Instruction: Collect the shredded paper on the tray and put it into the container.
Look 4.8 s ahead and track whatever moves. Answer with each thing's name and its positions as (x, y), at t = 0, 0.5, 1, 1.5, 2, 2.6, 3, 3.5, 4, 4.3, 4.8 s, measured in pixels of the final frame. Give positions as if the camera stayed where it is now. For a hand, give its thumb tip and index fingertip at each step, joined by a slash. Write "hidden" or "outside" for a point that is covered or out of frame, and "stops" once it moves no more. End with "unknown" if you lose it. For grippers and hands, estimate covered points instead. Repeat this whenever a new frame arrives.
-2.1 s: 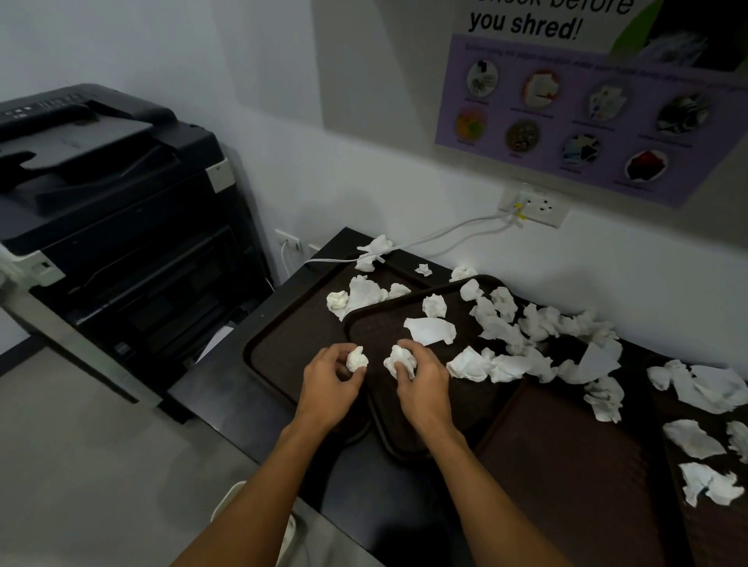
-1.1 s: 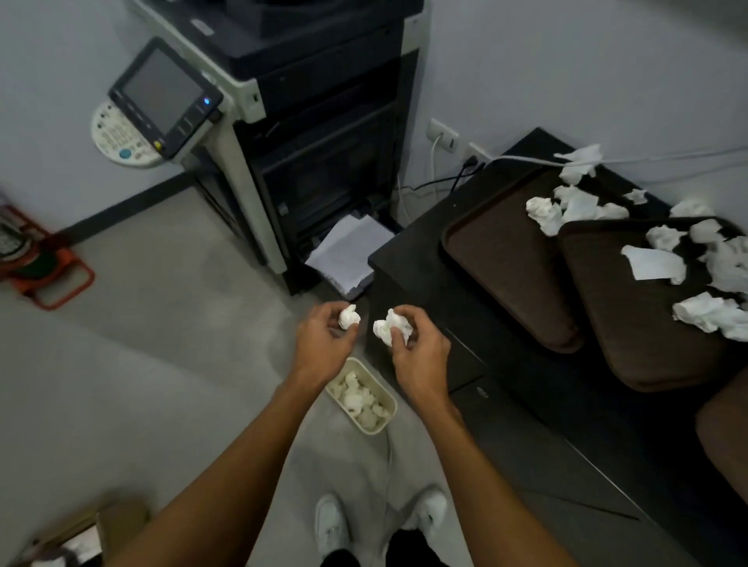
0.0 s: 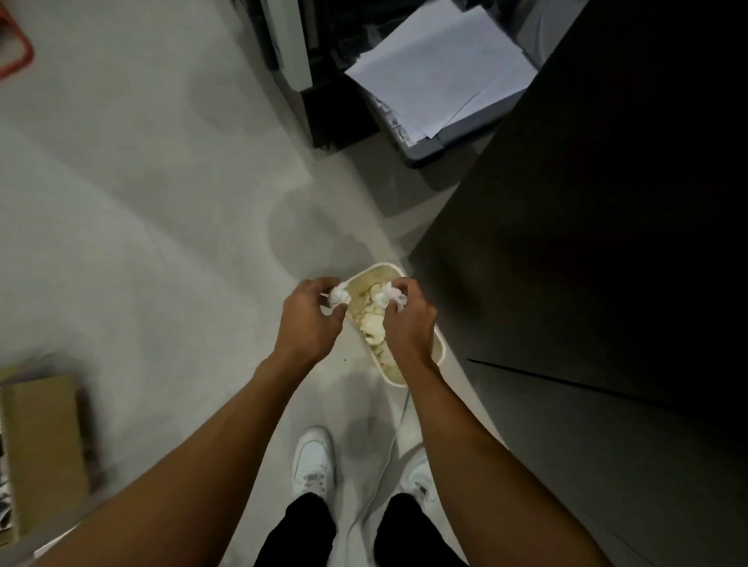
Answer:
small crumpled white paper ball: (338, 296) (355, 297) hidden hidden hidden hidden hidden hidden hidden hidden hidden
left hand: (347, 303)/(340, 284) (362, 305)/(354, 285) (364, 326)/(362, 309) (393, 301)/(391, 273) unknown
right hand: (391, 298)/(396, 281) (413, 353)/(432, 319) (415, 352)/(431, 317) (435, 322)/(460, 267) unknown

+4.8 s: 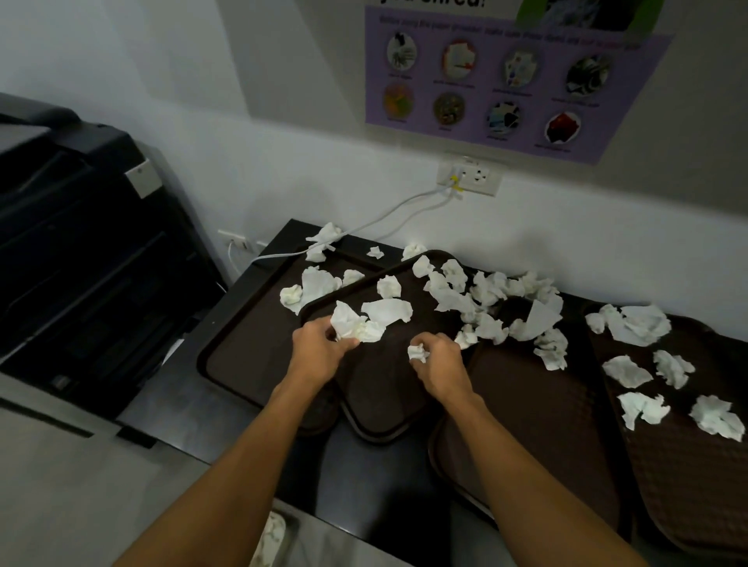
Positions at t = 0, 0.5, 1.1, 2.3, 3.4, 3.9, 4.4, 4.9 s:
loosely crumpled white paper: (354, 325) (292, 350) (122, 470) (194, 537) hidden hidden hidden hidden
crumpled white paper wad: (417, 352) (345, 359) (192, 467) (252, 523) hidden hidden hidden hidden
left hand: (357, 340)/(349, 329) (287, 367)/(284, 363) (103, 499)/(101, 488) (189, 545)/(188, 542) (230, 559)/(228, 547) (172, 544)/(175, 531) (156, 468)/(161, 450) (311, 390)/(313, 367)
right hand: (414, 363)/(412, 348) (330, 376)/(335, 359) (150, 502)/(150, 480) (230, 538)/(233, 518) (260, 550)/(264, 521) (199, 550)/(207, 511) (189, 482)/(206, 441) (344, 406)/(360, 371)

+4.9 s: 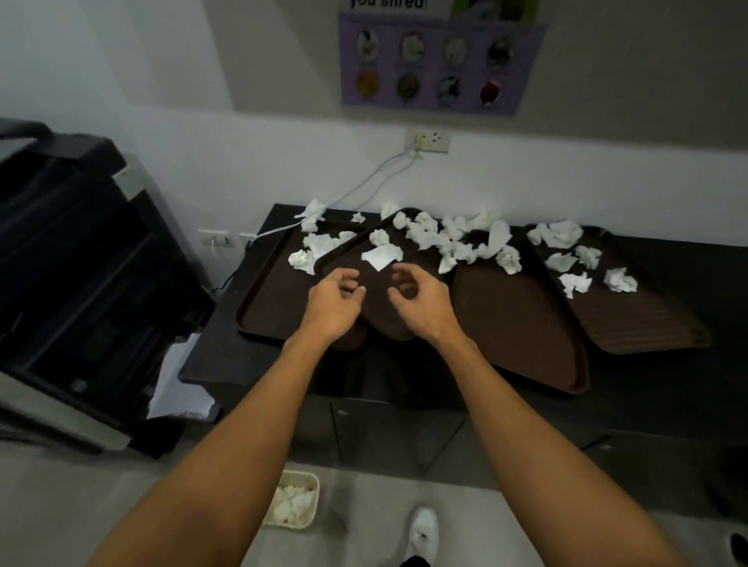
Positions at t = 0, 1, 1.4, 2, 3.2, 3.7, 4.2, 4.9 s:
crumpled white paper scrap: (575, 283) (578, 273) (570, 282) (580, 281) (465, 287) (329, 349) (247, 418) (260, 467)
crumpled white paper wad: (510, 262) (510, 262) (510, 262) (515, 263) (421, 287) (285, 358) (213, 436) (227, 491)
left hand: (363, 288)/(358, 275) (523, 258)/(522, 251) (519, 264)/(520, 257) (516, 263)/(523, 251) (424, 278)/(418, 281) (283, 359)/(282, 351) (215, 436)/(205, 428) (234, 487)/(223, 485)
right hand: (390, 291)/(394, 269) (575, 278)/(582, 265) (561, 287)/(564, 282) (572, 283)/(574, 276) (459, 288)/(463, 280) (323, 348)/(324, 343) (243, 416)/(241, 412) (259, 470)/(257, 466)

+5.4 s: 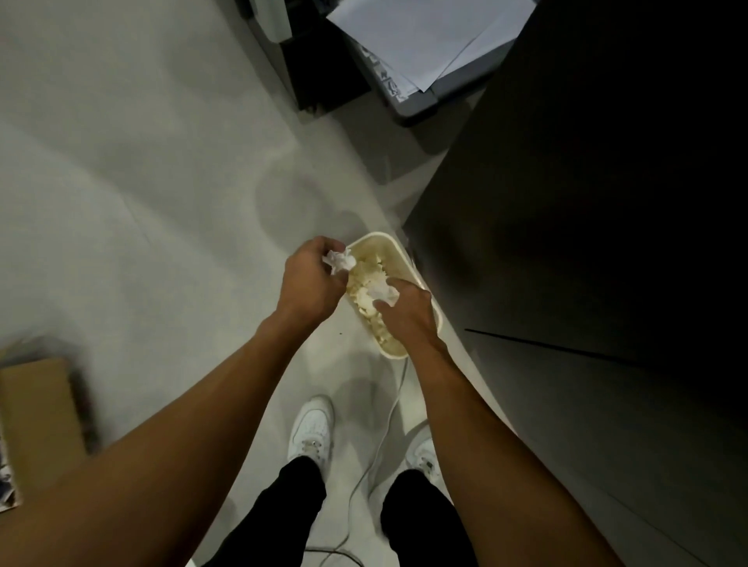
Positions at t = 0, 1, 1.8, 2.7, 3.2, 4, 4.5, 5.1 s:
left hand: (349, 268)/(343, 254) (364, 314)/(362, 299) unknown
right hand: (376, 295)/(388, 280) (422, 326)/(431, 302) unknown

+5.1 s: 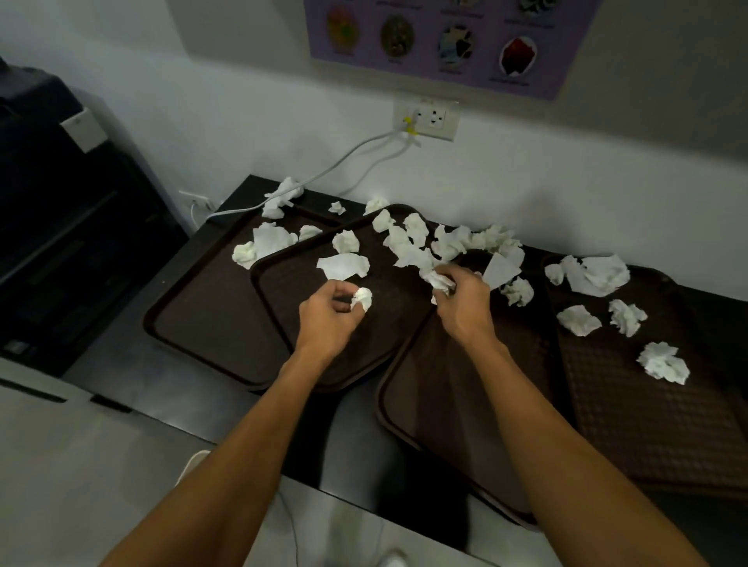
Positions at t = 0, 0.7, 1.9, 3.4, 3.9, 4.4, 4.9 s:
small crumpled white paper ball: (361, 298) (211, 364) (128, 496) (192, 484) hidden hidden hidden
crumpled white paper wad: (437, 282) (281, 351) (183, 471) hidden hidden hidden hidden
left hand: (366, 302)/(358, 294) (215, 368)/(207, 358) (135, 490)/(127, 493) (196, 486)/(191, 481) (180, 513)/(180, 504) (121, 499)/(119, 481) (97, 428)/(98, 405)
right hand: (440, 292)/(437, 273) (256, 368)/(259, 349) (165, 481)/(166, 467) (237, 493)/(239, 463) (214, 497)/(219, 470) (143, 494)/(151, 457) (122, 443)/(141, 399)

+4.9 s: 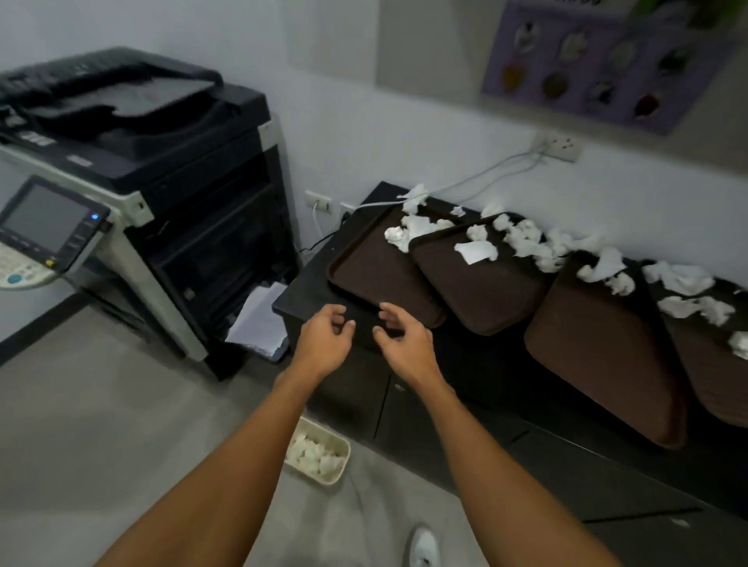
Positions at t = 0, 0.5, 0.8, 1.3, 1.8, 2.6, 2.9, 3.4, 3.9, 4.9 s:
crumpled white paper strip: (740, 344) (740, 344) (740, 344) (740, 344) (737, 338) (716, 343) (729, 342) (736, 339) (681, 301) (427, 300)
crumpled white paper scrap: (678, 307) (678, 307) (678, 307) (678, 307) (678, 307) (684, 306) (685, 314) (690, 300) (644, 276) (391, 300)
left hand: (353, 321)/(344, 310) (481, 279)/(467, 255) (553, 267)/(537, 244) (676, 276)/(663, 259) (700, 283)/(688, 270) (701, 316)/(703, 290) (685, 310)/(689, 314) (699, 293)/(692, 295) (649, 272)/(652, 267) (392, 303)/(387, 297)
right hand: (374, 331)/(380, 306) (510, 287)/(529, 264) (586, 276)/(605, 258) (703, 289)/(719, 276) (740, 328)/outside outside/(743, 322) outside outside (710, 293)/(712, 284) (433, 300)/(432, 287)

